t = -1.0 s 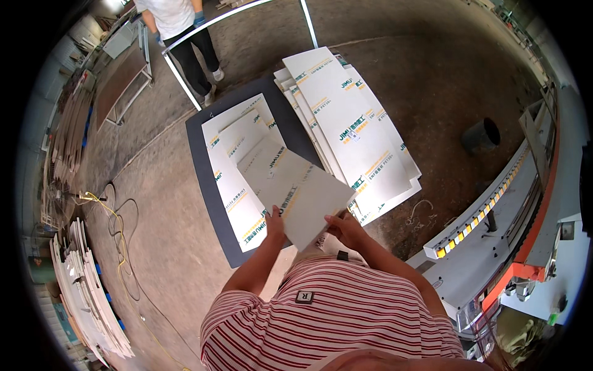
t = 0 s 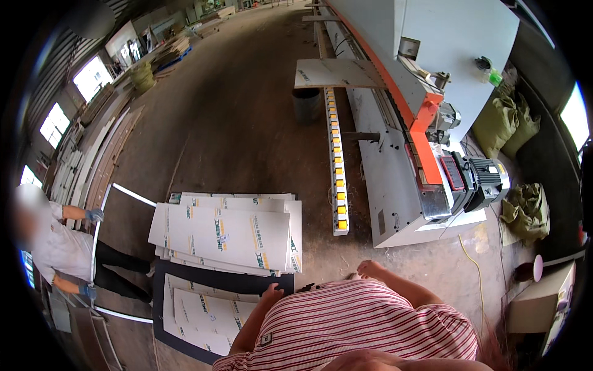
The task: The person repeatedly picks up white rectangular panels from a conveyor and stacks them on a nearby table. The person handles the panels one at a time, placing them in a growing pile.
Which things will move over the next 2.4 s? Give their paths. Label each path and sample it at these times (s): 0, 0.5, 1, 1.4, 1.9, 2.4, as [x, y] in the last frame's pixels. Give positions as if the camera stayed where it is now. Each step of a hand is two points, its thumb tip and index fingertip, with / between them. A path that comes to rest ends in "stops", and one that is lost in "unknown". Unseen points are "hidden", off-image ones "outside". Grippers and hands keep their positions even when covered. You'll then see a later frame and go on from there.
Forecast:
white rectangular panel with printed logos: [339, 73] [339, 73] [339, 73] [339, 73] [339, 73] [379, 154]
left hand: [282, 290]/[277, 286] [284, 288]/[281, 292] [289, 286]/[287, 290] [284, 256]/[287, 258] [283, 186]/[290, 192] [281, 199]/[285, 199]
right hand: [358, 270]/[358, 272] [369, 275]/[368, 276] [378, 276]/[379, 275] [376, 277]/[377, 276] [390, 284]/[390, 283] [444, 213]/[438, 217]

